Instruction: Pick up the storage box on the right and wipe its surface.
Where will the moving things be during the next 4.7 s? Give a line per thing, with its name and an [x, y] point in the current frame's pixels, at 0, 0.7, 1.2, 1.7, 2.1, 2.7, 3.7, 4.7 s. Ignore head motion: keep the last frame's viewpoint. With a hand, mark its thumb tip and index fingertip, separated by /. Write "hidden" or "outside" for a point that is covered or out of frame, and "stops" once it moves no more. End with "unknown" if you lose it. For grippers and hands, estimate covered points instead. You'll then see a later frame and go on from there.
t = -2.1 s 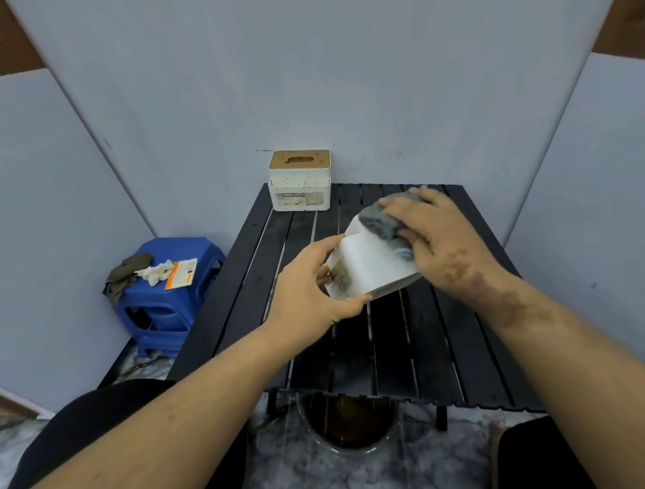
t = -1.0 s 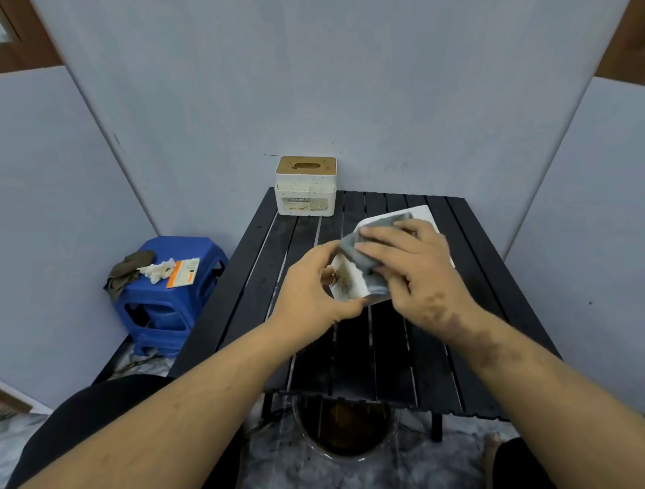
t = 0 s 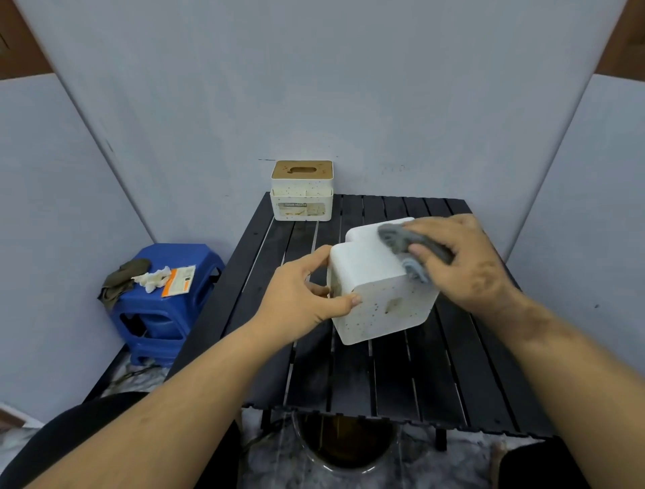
white storage box with wooden lid: [381, 281] [387, 298] [372, 284] [374, 287] [396, 271] [387, 289] [389, 270] [382, 267]
gray cleaning cloth: [408, 248] [364, 257] [453, 286] [480, 308] [492, 283] [399, 282] [422, 226] [375, 258]
left hand: [358, 301]/[356, 254] [356, 311]/[354, 255] [335, 298]/[332, 246] [432, 288]/[409, 233] [406, 267]/[398, 192] [365, 311]/[341, 241] [377, 305]/[346, 234] [376, 302]/[351, 235]
right hand: [410, 247]/[394, 233] [369, 256]/[353, 235] [449, 290]/[437, 269] [475, 307]/[465, 295] [492, 283]/[482, 266] [411, 276]/[393, 266] [425, 230]/[410, 217] [381, 260]/[362, 245]

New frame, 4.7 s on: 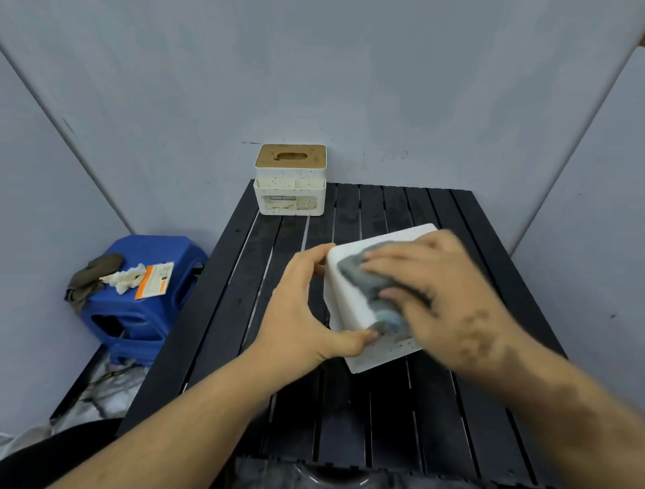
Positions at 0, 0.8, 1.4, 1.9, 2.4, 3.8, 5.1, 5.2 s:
white storage box with wooden lid: [383, 296] [395, 298] [402, 306] [379, 284] [362, 299] [383, 317] [404, 316] [405, 316]
gray cleaning cloth: [375, 285] [477, 272] [518, 290] [509, 299] [404, 286] [384, 262] [427, 244] [443, 244]
left hand: [375, 342]/[345, 252] [360, 334]/[331, 246] [477, 304]/[436, 235] [382, 291]/[358, 196] [347, 340]/[309, 248] [386, 362]/[343, 270] [393, 361]/[347, 269] [391, 359]/[348, 269]
right hand: [382, 289]/[358, 268] [468, 267]/[459, 248] [499, 275]/[502, 263] [494, 286]/[490, 277] [408, 288]/[392, 270] [387, 267]/[365, 251] [434, 243]/[414, 233] [451, 242]/[436, 246]

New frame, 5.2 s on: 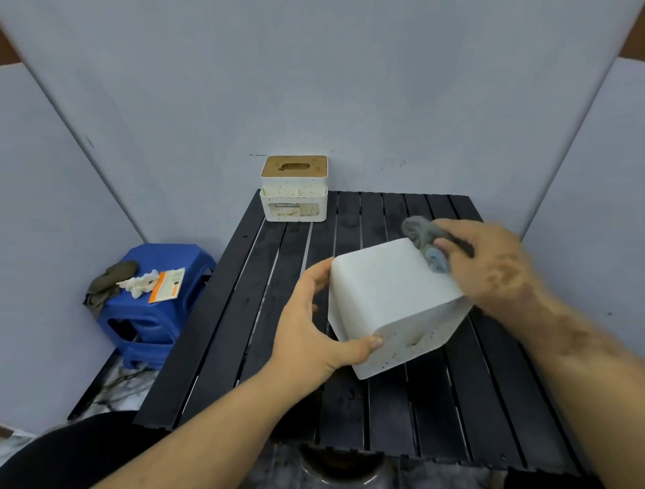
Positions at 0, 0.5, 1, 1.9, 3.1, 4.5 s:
white storage box with wooden lid: [396, 305] [382, 300] [382, 299] [396, 311] [391, 315] [381, 301]
gray cleaning cloth: [431, 241] [412, 277] [410, 281] [456, 265] [487, 299] [425, 290]
left hand: [383, 344]/[344, 264] [369, 332]/[334, 257] [369, 332]/[336, 257] [364, 341]/[334, 261] [391, 341]/[393, 257] [356, 342]/[356, 244]
right hand: [439, 239]/[426, 243] [416, 282]/[394, 265] [412, 290]/[390, 267] [454, 257]/[438, 235] [485, 293]/[477, 267] [434, 297]/[424, 271]

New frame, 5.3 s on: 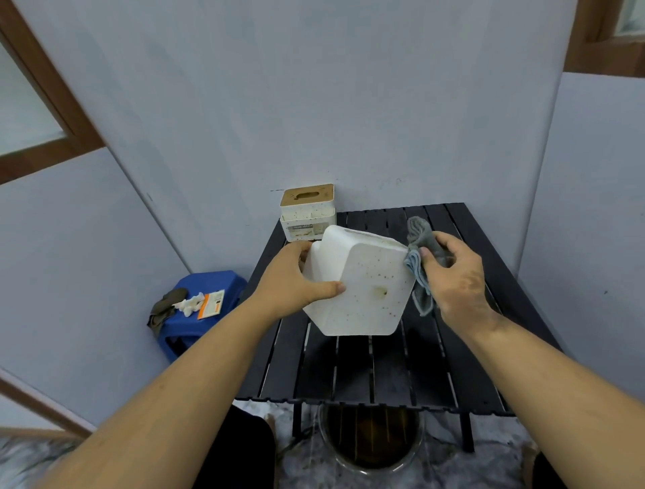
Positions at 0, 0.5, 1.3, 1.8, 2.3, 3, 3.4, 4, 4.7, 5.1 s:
white storage box with wooden lid: [358, 281] [347, 283] [341, 286] [339, 287] [338, 288] [336, 289] [337, 288] [340, 287] [341, 293] [338, 287]
gray cleaning cloth: [423, 260] [335, 254] [326, 262] [372, 266] [351, 289] [384, 286] [385, 282] [347, 273] [325, 254] [341, 281]
left hand: [345, 287]/[320, 249] [333, 275]/[317, 286] [324, 277]/[314, 298] [316, 275]/[309, 291] [312, 278]/[313, 295] [309, 279]/[311, 293] [311, 279]/[312, 293] [328, 280]/[312, 297] [335, 283]/[311, 291] [324, 278]/[310, 298]
right hand: [420, 248]/[421, 237] [348, 266]/[338, 249] [340, 277]/[325, 260] [370, 275]/[372, 252] [351, 295]/[346, 275] [390, 293]/[382, 277] [389, 291]/[387, 279] [353, 282]/[346, 263] [339, 266]/[324, 248] [355, 293]/[341, 276]

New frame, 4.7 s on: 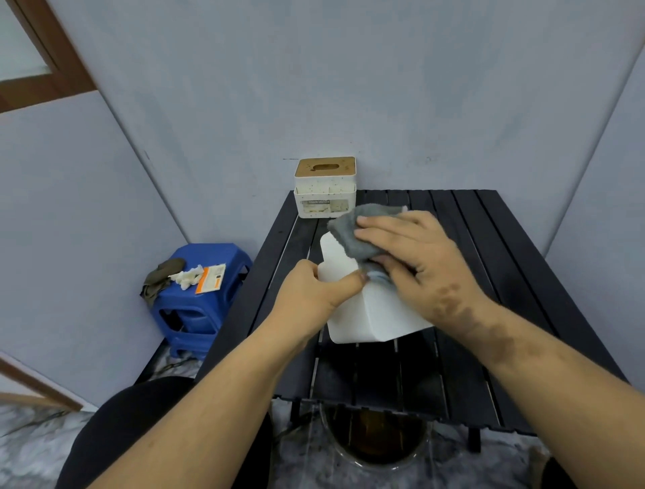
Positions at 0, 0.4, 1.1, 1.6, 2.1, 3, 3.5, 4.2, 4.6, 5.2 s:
white storage box with wooden lid: [375, 284] [371, 276] [370, 274] [377, 273] [390, 282] [395, 290] [393, 270] [387, 304] [383, 314] [394, 316]
gray cleaning cloth: [362, 236] [377, 270] [414, 296] [382, 282] [419, 227] [480, 276] [482, 306] [479, 351] [485, 361] [418, 301]
left hand: [370, 272]/[337, 278] [358, 265]/[334, 286] [344, 263]/[339, 280] [368, 267]/[340, 284] [372, 280]/[339, 270] [375, 315]/[342, 266] [355, 314]/[341, 231] [362, 334]/[335, 274] [355, 354]/[333, 295] [351, 348]/[337, 344]
right hand: [378, 252]/[362, 229] [394, 286]/[378, 265] [420, 312]/[412, 285] [393, 295]/[382, 270] [426, 237]/[420, 211] [473, 260]/[471, 239] [491, 299]/[476, 267] [473, 347]/[466, 315] [472, 354]/[462, 332] [424, 300]/[406, 291]

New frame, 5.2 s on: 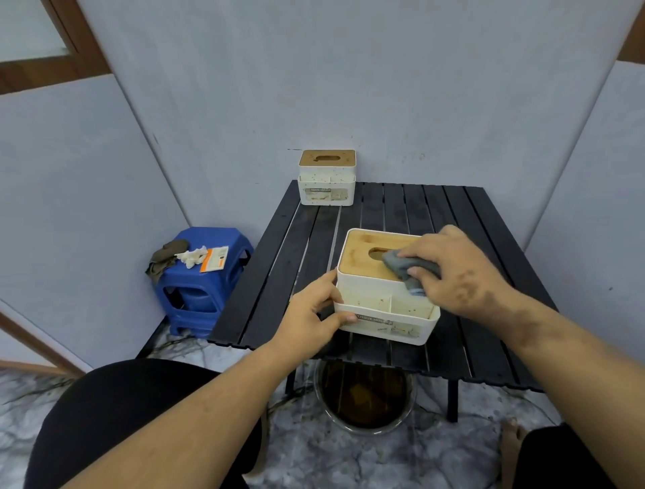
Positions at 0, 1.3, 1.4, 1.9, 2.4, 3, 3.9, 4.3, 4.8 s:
white storage box with wooden lid: [387, 285] [391, 284] [390, 285] [391, 286] [395, 283] [401, 285] [390, 277] [393, 268] [399, 271]
gray cleaning cloth: [408, 269] [433, 267] [411, 272] [358, 253] [445, 269] [490, 294] [450, 281] [447, 282] [444, 227]
left hand: [349, 312]/[337, 308] [361, 307]/[347, 298] [362, 308]/[349, 299] [370, 308]/[346, 311] [370, 307]/[351, 309] [368, 310]/[366, 296] [445, 335]/[357, 275] [427, 317]/[350, 257] [402, 282]/[401, 189]
right hand: [413, 269]/[398, 261] [438, 264]/[430, 267] [414, 270]/[401, 267] [365, 250]/[361, 257] [447, 268]/[433, 263] [485, 287]/[479, 277] [455, 284]/[443, 263] [451, 281]/[439, 262] [451, 225]/[435, 225]

